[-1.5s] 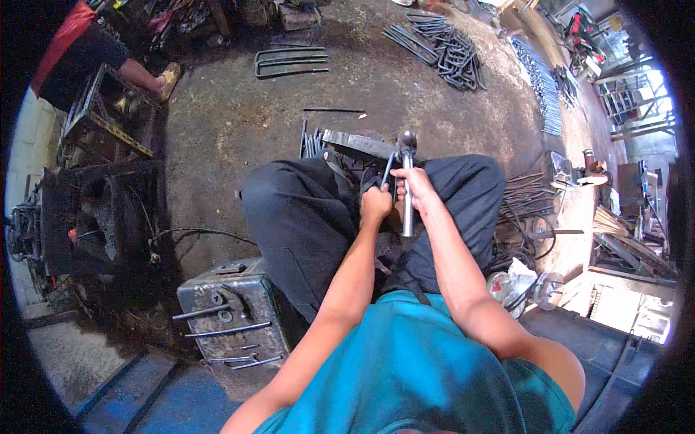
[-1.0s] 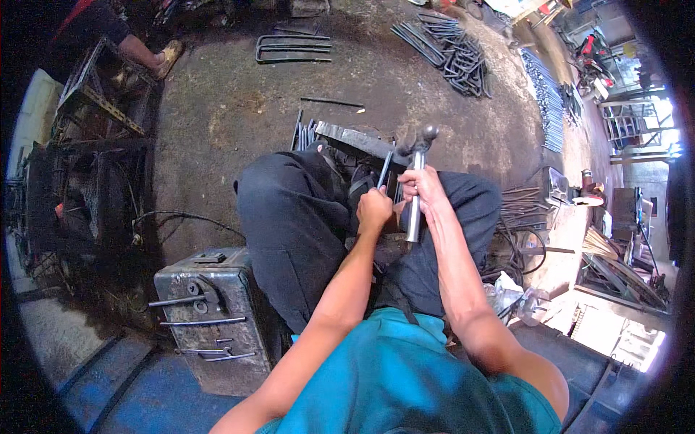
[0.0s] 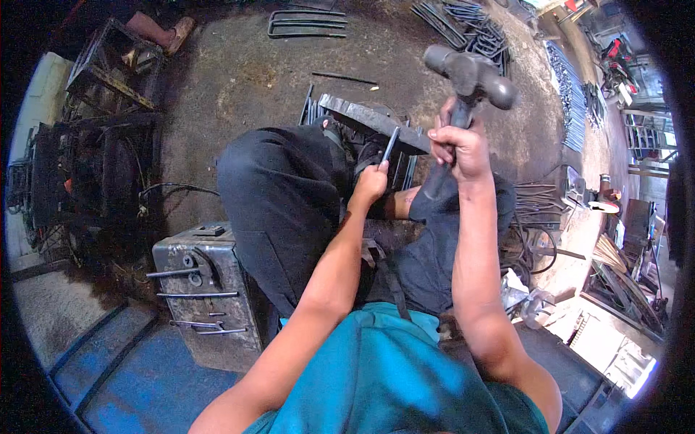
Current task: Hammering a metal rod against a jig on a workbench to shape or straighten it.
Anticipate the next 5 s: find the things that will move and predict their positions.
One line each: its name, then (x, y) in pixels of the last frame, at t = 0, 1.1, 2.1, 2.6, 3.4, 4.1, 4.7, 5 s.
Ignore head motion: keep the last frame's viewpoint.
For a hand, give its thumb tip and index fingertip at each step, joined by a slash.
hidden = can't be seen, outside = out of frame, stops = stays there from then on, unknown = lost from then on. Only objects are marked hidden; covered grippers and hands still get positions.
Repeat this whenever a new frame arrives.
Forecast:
ball-peen hammer with steel handle: (462, 112) (422, 143) (425, 153) (507, 106) (492, 109) (434, 147) (412, 156) (436, 145)
right hand: (434, 132)/(446, 121) (403, 156)/(411, 151) (406, 158)/(414, 157) (476, 125)/(487, 116) (466, 127)/(474, 116) (418, 155)/(425, 156) (396, 160)/(404, 161) (419, 152)/(427, 157)

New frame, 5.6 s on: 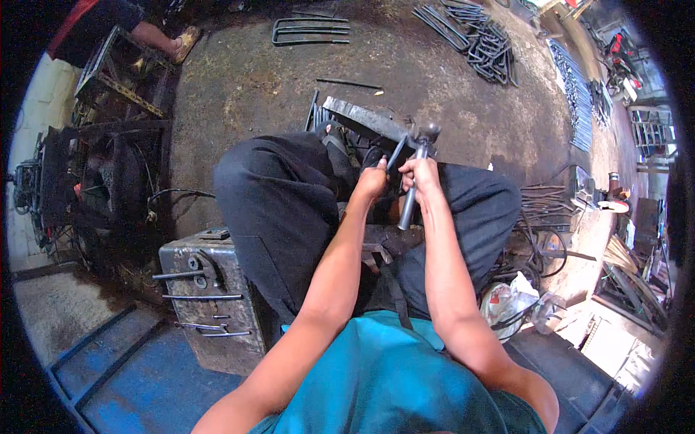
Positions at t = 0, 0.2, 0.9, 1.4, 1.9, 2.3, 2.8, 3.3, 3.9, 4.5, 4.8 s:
ball-peen hammer with steel handle: (420, 158) (423, 160) (418, 165) (404, 164) stops
straight steel rod: (387, 169) (383, 165) (433, 119) (428, 93) (405, 101) (386, 98) (383, 101) (377, 111) (389, 117) (389, 107) (371, 109)
left hand: (384, 159)/(387, 182) (379, 155)/(385, 178) (451, 104)/(438, 121) (446, 88)/(431, 92) (415, 86)/(413, 99) (390, 66)/(396, 102) (388, 58)/(395, 92) (376, 52)/(374, 117) (411, 81)/(408, 115) (413, 76)/(405, 92) (391, 59)/(390, 88)
right hand: (404, 167)/(412, 166) (406, 165)/(414, 165) (399, 165)/(406, 170) (389, 166)/(393, 169) (388, 164)/(389, 165) (386, 158)/(390, 161) stops

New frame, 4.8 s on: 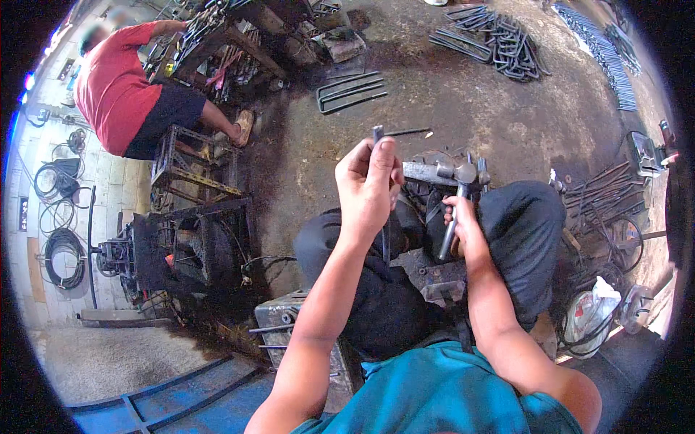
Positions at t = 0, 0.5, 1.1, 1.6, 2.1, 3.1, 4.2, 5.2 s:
straight steel rod: (383, 187) (380, 199) (382, 197) (388, 195) (383, 195) (385, 201) (384, 203) (397, 204)
left hand: (384, 141)/(396, 161) (359, 132)/(388, 168) (359, 131)/(388, 165) (373, 132)/(396, 153) (365, 128)/(387, 168) (376, 132)/(394, 163) (367, 128)/(386, 173) (392, 145)/(412, 174)

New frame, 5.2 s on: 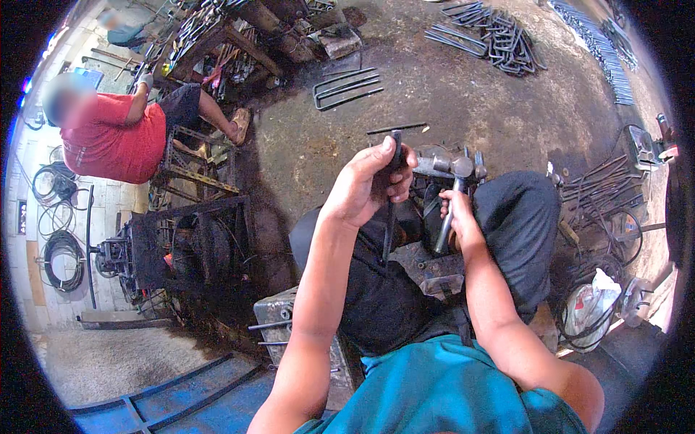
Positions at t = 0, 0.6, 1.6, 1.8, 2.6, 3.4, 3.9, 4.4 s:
ball-peen hammer with steel handle: (456, 191) (456, 191) (456, 188) (457, 190) (472, 190) (466, 170) (462, 183) (462, 185)
straight steel rod: (392, 193) (392, 189) (402, 198) (417, 203) (427, 191) (439, 212) stops
left hand: (386, 135)/(407, 164) (391, 135)/(405, 156) (416, 181)/(415, 192) (426, 198)/(423, 207) (430, 184)/(432, 194) (442, 206)/(442, 218) stops
right hand: (442, 193)/(445, 195) (443, 193)/(444, 196) (453, 183)/(445, 193) (460, 180)/(447, 189) (461, 194)/(468, 193) (450, 176)/(462, 179) (448, 194)/(457, 191) (450, 197)/(457, 192)

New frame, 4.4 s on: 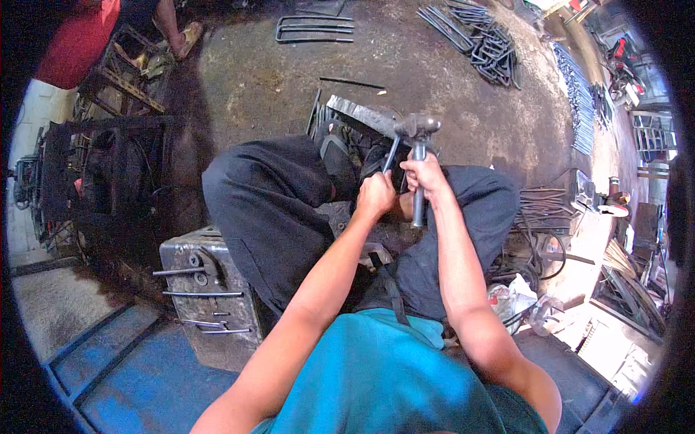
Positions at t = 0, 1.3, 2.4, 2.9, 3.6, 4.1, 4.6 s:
ball-peen hammer with steel handle: (419, 156) (478, 112) (422, 151) (464, 101) (428, 161) (444, 163) (437, 164)
straight steel rod: (381, 180) (380, 178) (378, 177) (376, 175) (382, 181) (384, 147) (425, 105)
left hand: (389, 172)/(383, 184) (387, 171)/(379, 182) (385, 173)/(376, 180) (385, 169)/(377, 176) (391, 177)/(379, 183) (403, 143)/(390, 157) (437, 106)/(427, 117)
right hand: (402, 164)/(412, 161) (441, 128)/(454, 122) (410, 157)/(417, 156) (431, 117)/(442, 121) (412, 166)/(420, 166) (431, 168)/(437, 170) (425, 167)/(431, 169)

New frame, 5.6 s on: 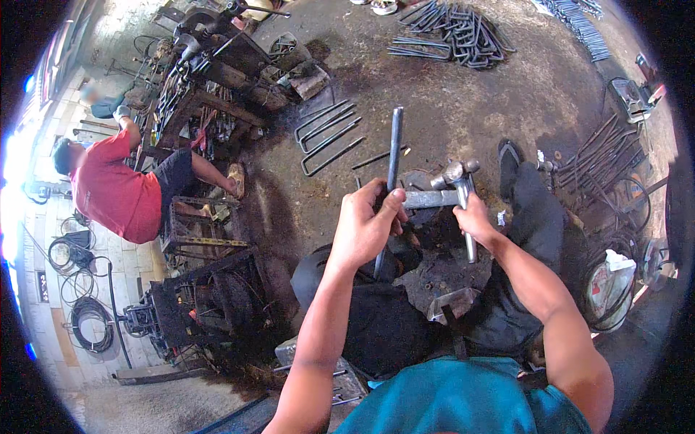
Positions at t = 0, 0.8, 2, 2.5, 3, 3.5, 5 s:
ball-peen hammer with steel handle: (464, 197) (447, 201) (447, 202) (459, 205) (453, 207) (451, 209) (456, 211)
straight steel rod: (390, 190) (387, 198) (410, 215) (422, 236) (429, 235) (436, 234) (436, 234)
left hand: (402, 191)/(399, 204) (397, 192)/(397, 204) (417, 206)/(418, 219) (429, 232)/(420, 235) (434, 229)/(428, 233) (440, 225)/(437, 233) (436, 222)/(443, 238)
right hand: (456, 208)/(463, 205) (450, 214)/(458, 200) (435, 214)/(444, 221) (448, 226)/(459, 230) (445, 230)/(456, 229) (445, 232)/(455, 231) (447, 236)/(457, 232)

